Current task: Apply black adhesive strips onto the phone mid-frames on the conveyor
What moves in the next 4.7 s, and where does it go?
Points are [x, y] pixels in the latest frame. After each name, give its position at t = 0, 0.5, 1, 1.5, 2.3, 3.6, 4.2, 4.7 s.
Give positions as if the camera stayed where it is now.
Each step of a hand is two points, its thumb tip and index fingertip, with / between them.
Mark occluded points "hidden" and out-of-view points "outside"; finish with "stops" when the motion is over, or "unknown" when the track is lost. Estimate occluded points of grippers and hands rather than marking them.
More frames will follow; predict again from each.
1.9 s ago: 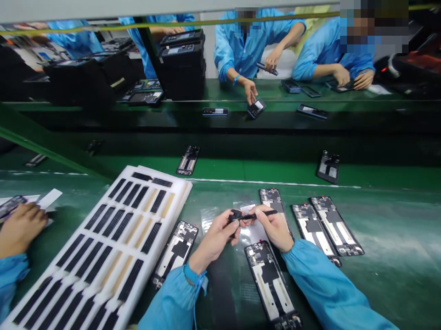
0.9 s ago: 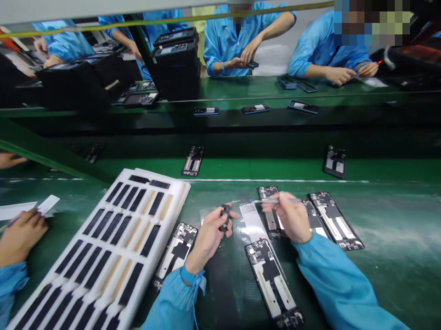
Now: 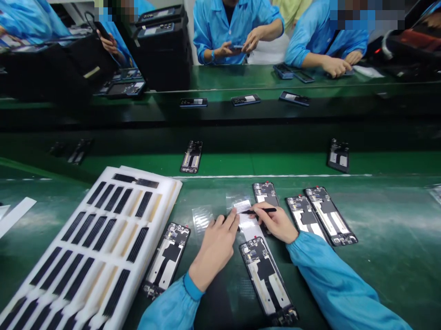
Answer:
black tweezers: [259, 211] [257, 207] [259, 209] [258, 213] [257, 212] [270, 247] [290, 244] [388, 329]
bunch of small black flexible strips: hidden hidden hidden hidden hidden [224, 269] [233, 295] hidden
left hand: [222, 237]/[238, 216] [222, 238]/[238, 217] [220, 238]/[236, 218] [219, 240]/[236, 218] [222, 240]/[237, 219] [230, 269]/[235, 256] [237, 309]/[248, 282] outside/[294, 307]
right hand: [255, 209]/[250, 213] [251, 205]/[244, 207] [256, 207]/[246, 206] [254, 211]/[248, 215] [252, 211]/[246, 214] [265, 244]/[254, 239] [289, 240]/[276, 239] [365, 308]/[341, 287]

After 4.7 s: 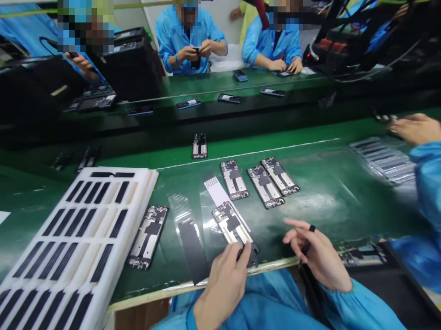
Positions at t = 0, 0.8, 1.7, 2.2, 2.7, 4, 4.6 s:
black tweezers: [309, 235] hidden hidden hidden hidden [195, 216] [198, 216]
black and silver phone mid-frame: [235, 231] [233, 227] [233, 136] [250, 124] stops
black and silver phone mid-frame: [199, 145] [199, 145] [199, 145] [211, 177] [229, 231] [232, 234] [232, 234]
left hand: [240, 267]/[253, 244] [237, 255]/[245, 233] [172, 231]/[177, 225] [168, 237]/[172, 231] [175, 250]/[183, 236] [173, 233]/[179, 225] [175, 232]/[183, 230]
right hand: [295, 226]/[284, 220] [270, 257]/[254, 249] [234, 135]/[237, 138] unknown

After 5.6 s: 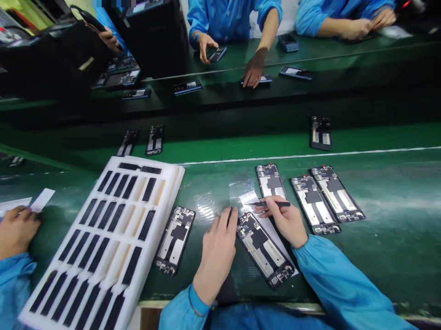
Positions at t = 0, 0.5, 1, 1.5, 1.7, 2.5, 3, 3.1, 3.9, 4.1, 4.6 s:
black tweezers: [271, 204] [265, 181] [267, 181] [270, 181] [277, 200] [288, 229] [266, 195] [264, 196] [266, 196] [260, 191] [261, 192]
bunch of small black flexible strips: hidden hidden hidden [228, 197] [235, 216] [243, 245] hidden hidden hidden hidden hidden
left hand: [220, 234]/[236, 210] [219, 207]/[237, 188] [224, 206]/[242, 188] [233, 199]/[236, 191] [239, 212]/[242, 208] [246, 241]/[259, 238] [218, 233]/[237, 208] [219, 233]/[241, 208] [225, 226]/[243, 207] stops
right hand: [266, 197]/[261, 201] [263, 174]/[258, 181] [263, 175]/[258, 181] [268, 176]/[259, 181] [272, 194]/[261, 199] [281, 226]/[266, 228] [261, 192]/[257, 198] [260, 194]/[256, 199] [260, 197]/[254, 200] [254, 191]/[252, 198] [257, 190]/[248, 193]

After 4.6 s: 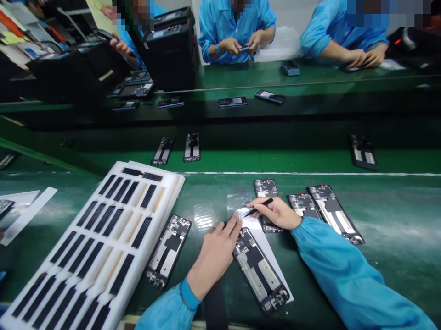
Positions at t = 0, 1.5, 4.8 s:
black tweezers: [258, 207] [252, 234] hidden
black and silver phone mid-frame: [259, 270] [259, 270] [239, 266]
left hand: [220, 243]/[240, 221] [213, 276]/[219, 254] [197, 275]/[206, 258]
right hand: [254, 205]/[246, 207] [245, 235]/[238, 239] [237, 285]/[241, 249]

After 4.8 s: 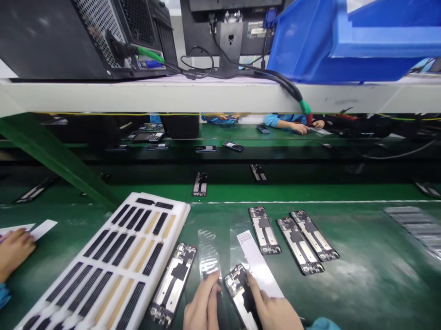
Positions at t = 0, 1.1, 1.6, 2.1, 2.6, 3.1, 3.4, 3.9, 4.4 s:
black tweezers: hidden [254, 217] [252, 219] [256, 220] [273, 243] [282, 253] [295, 238] [264, 242] [264, 244]
bunch of small black flexible strips: hidden hidden hidden [225, 232] [247, 252] [250, 267] [236, 256] hidden hidden
black and silver phone mid-frame: [245, 301] [258, 317] stops
left hand: [212, 291]/[218, 276] [222, 246]/[234, 228] [222, 244]/[234, 228] [229, 228]/[230, 224] [253, 251]/[258, 248] [252, 260]/[261, 257] [239, 259]/[245, 255] [228, 278]/[244, 250] [212, 280]/[227, 252]
right hand: [245, 323]/[246, 277] [252, 211]/[248, 220] [249, 215]/[244, 221] [254, 213]/[246, 221] [270, 238]/[257, 232] [278, 250]/[262, 242] [287, 233]/[273, 233] [262, 238]/[258, 249] [263, 240]/[256, 244]

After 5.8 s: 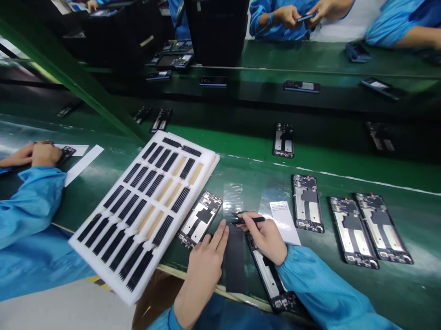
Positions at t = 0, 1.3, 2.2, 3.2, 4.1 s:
black tweezers: [248, 221] [307, 255] [307, 215] [305, 215] [303, 207]
left hand: [207, 253]/[227, 229] [268, 252]/[273, 245] [251, 232]/[269, 216] [255, 229]/[271, 215] [255, 228]/[272, 213]
right hand: [244, 216]/[237, 218] [304, 245]/[283, 240] [306, 211]/[295, 212] [303, 212]/[293, 211] [300, 203]/[284, 201]

